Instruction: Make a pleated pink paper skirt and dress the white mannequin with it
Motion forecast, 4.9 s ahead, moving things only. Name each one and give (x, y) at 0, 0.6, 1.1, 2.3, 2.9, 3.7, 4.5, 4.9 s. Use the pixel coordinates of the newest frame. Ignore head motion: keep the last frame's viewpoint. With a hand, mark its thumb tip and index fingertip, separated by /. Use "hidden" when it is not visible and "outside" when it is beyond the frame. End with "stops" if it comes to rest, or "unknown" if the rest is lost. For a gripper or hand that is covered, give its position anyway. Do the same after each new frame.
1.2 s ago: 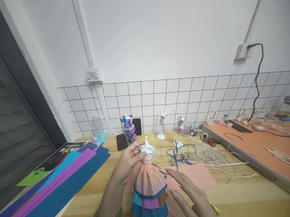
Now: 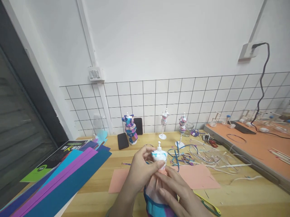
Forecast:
white mannequin with pink and teal tiered skirt: (159, 183) (158, 181) (139, 168) (152, 158) (145, 158) stops
left hand: (163, 163)/(158, 151) (162, 164)/(159, 154) (142, 147)/(137, 139) (155, 153)/(143, 133) (142, 143)/(132, 132) (145, 145)/(138, 134) (134, 170)/(124, 151) (77, 184)/(74, 175)
right hand: (161, 190)/(151, 175) (157, 185)/(150, 181) (171, 184)/(164, 169) (176, 166)/(170, 155) (171, 181)/(166, 169) (169, 195)/(162, 196) (168, 199)/(164, 201) (167, 200)/(163, 198)

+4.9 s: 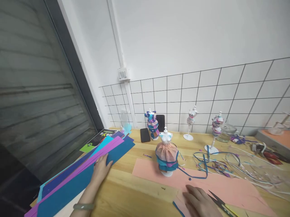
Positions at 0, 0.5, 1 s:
left hand: (111, 160)/(108, 154) (107, 164)/(104, 156) (102, 163)/(103, 161)

